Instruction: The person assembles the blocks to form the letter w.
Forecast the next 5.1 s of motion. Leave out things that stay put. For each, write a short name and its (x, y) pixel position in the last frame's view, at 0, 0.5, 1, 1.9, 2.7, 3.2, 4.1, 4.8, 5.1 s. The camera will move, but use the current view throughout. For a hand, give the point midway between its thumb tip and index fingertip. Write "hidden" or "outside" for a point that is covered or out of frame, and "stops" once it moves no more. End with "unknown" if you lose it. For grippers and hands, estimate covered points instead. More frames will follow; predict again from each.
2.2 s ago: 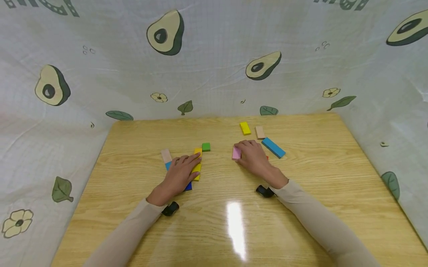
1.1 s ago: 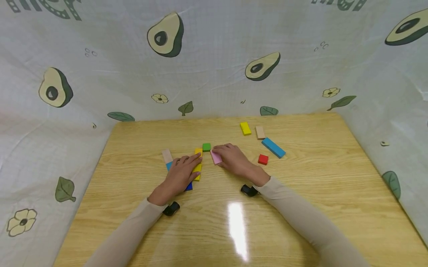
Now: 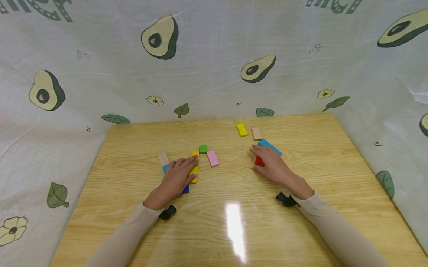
natural wood rectangular block: (256, 133) (256, 133) (256, 133) (256, 134) (251, 136) (243, 147) (230, 162) (225, 170) (223, 173)
right hand: (253, 159) (261, 160) (268, 145) (257, 134) (253, 137) (243, 149) (230, 163) (224, 172) (223, 176)

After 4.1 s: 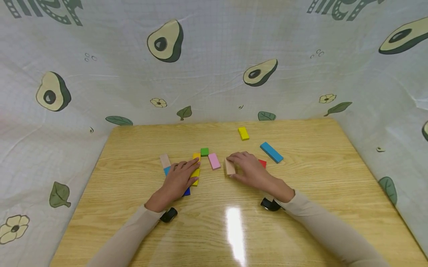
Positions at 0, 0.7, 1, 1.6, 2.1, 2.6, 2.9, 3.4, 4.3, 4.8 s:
natural wood rectangular block: (230, 167) (224, 175) (223, 178) (221, 178) stops
red square block: (263, 163) (263, 163) (263, 163) (263, 163) (263, 163) (263, 163) (262, 164) (261, 164) (239, 182) (234, 185)
right hand: (230, 169) (224, 177) (222, 181) (220, 180) (220, 180) (232, 177) (249, 171) (261, 167) (239, 185) (234, 189)

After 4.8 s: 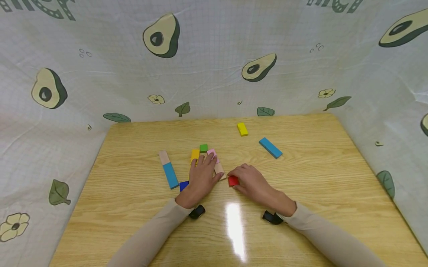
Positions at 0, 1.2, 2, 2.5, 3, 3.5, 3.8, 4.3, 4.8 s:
long light blue block: (271, 148) (271, 148) (271, 148) (270, 148) (270, 149) (269, 150) (268, 151) (261, 156) (255, 158)
right hand: (233, 184) (265, 154) (273, 150) (274, 150) (273, 148) (271, 150) (268, 152) (261, 157) (256, 159)

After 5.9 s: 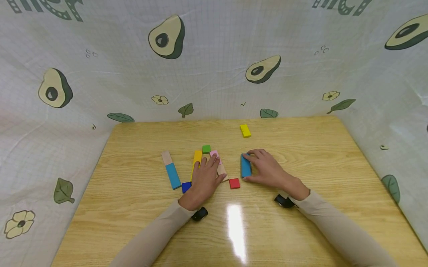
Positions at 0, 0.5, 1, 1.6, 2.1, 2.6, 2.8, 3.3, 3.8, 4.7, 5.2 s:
yellow rectangular block: (245, 131) (245, 131) (245, 131) (245, 131) (245, 131) (245, 131) (245, 131) (245, 130) (245, 131) (244, 142) (244, 145)
right hand: (245, 168) (243, 168) (242, 169) (241, 168) (249, 151) (251, 139) (251, 136) (248, 132) (246, 131) (245, 142) (245, 146)

